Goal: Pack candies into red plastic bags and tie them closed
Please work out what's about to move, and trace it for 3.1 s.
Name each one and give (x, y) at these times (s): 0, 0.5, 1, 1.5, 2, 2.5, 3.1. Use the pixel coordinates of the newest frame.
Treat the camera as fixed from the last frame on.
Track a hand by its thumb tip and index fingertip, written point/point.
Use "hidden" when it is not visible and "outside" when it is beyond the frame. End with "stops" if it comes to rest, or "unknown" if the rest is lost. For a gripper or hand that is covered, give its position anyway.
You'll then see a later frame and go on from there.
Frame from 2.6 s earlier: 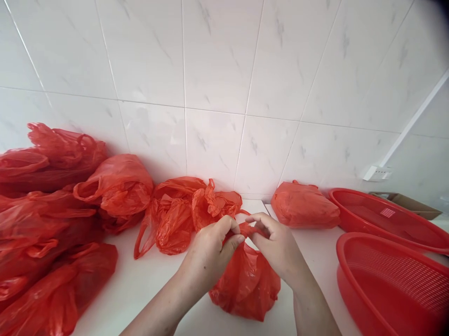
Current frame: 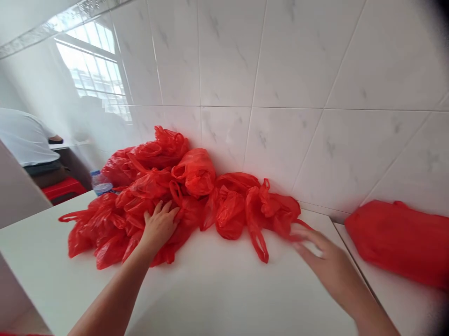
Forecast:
red plastic bag: (182, 218) (171, 229) stops
red plastic bag: (263, 213) (263, 213) (257, 249) (265, 237) (284, 249) (275, 261) (272, 295)
left hand: (178, 217)/(180, 210) (211, 227)/(215, 217) (252, 223)/(255, 228) (250, 217)/(250, 215) (237, 237)/(236, 241) (231, 245)/(233, 252) (253, 306)/(259, 292)
right hand: (298, 242)/(293, 233) (274, 243)/(270, 221) (289, 257)/(286, 258) (287, 253)/(297, 260) (335, 233)/(333, 236) (346, 252)/(349, 234) (282, 310)/(274, 277)

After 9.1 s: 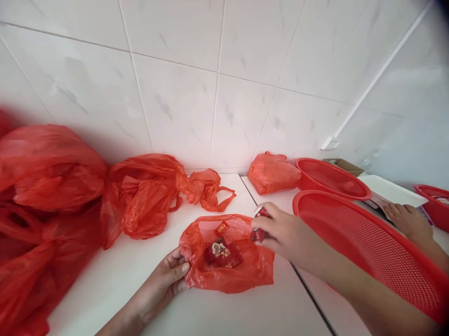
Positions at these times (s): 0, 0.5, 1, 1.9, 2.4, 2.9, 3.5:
red plastic bag: (227, 254) (224, 255) (224, 249) (209, 287) (213, 293) (215, 280) (219, 286)
handful of red wrapped candies: (260, 227) (214, 239) hidden hidden hidden hidden hidden
left hand: (192, 265)/(192, 255) (191, 266)/(193, 250) (162, 201)/(163, 216) (205, 231)/(204, 219) (212, 230)/(211, 239) (214, 238)/(213, 242) (213, 254)/(217, 261)
right hand: (262, 234)/(259, 233) (267, 229)/(270, 213) (301, 199)/(297, 200) (220, 211)/(219, 223) (240, 222)/(214, 232) (229, 229)/(216, 221) (233, 240)/(224, 220)

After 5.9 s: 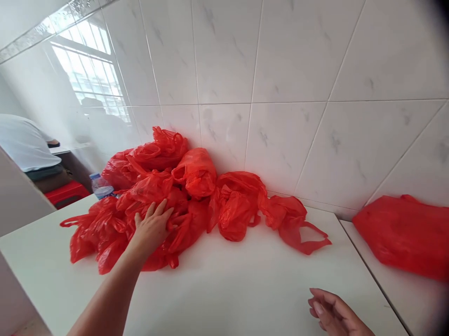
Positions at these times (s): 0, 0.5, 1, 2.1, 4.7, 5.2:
red plastic bag: (153, 207) (162, 213) stops
red plastic bag: (235, 217) (235, 217) (246, 230) (295, 303) (308, 323) (306, 325)
left hand: (169, 222)/(175, 208) (232, 234)/(231, 204) (222, 218)/(222, 216) (291, 294)/(285, 307) (276, 305)/(288, 305) unknown

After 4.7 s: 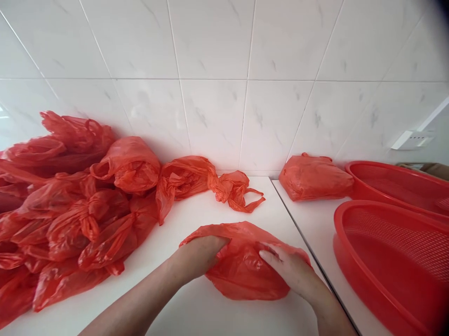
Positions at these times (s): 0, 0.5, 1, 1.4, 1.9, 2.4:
red plastic bag: (244, 261) (246, 263) (241, 259) (242, 258) (247, 252) (248, 255)
right hand: (263, 253)/(260, 245) (281, 227)/(277, 231) (257, 250)/(252, 251) (262, 241)/(256, 230) (269, 236)/(265, 241) (258, 245)/(254, 249)

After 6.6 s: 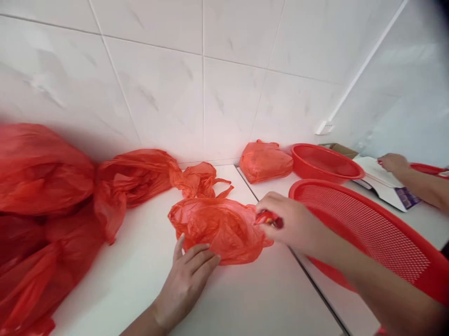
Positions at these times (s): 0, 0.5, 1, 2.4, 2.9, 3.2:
red plastic bag: (219, 230) (211, 230) (215, 231) (204, 221) (206, 228) (206, 256)
handful of red wrapped candies: (269, 219) (217, 236) (217, 236) hidden hidden (209, 264)
left hand: (209, 263)/(222, 261) (209, 265)/(220, 262) (209, 268)/(219, 265) (130, 179)/(127, 174) (162, 180)/(156, 171) (212, 211)/(208, 182)

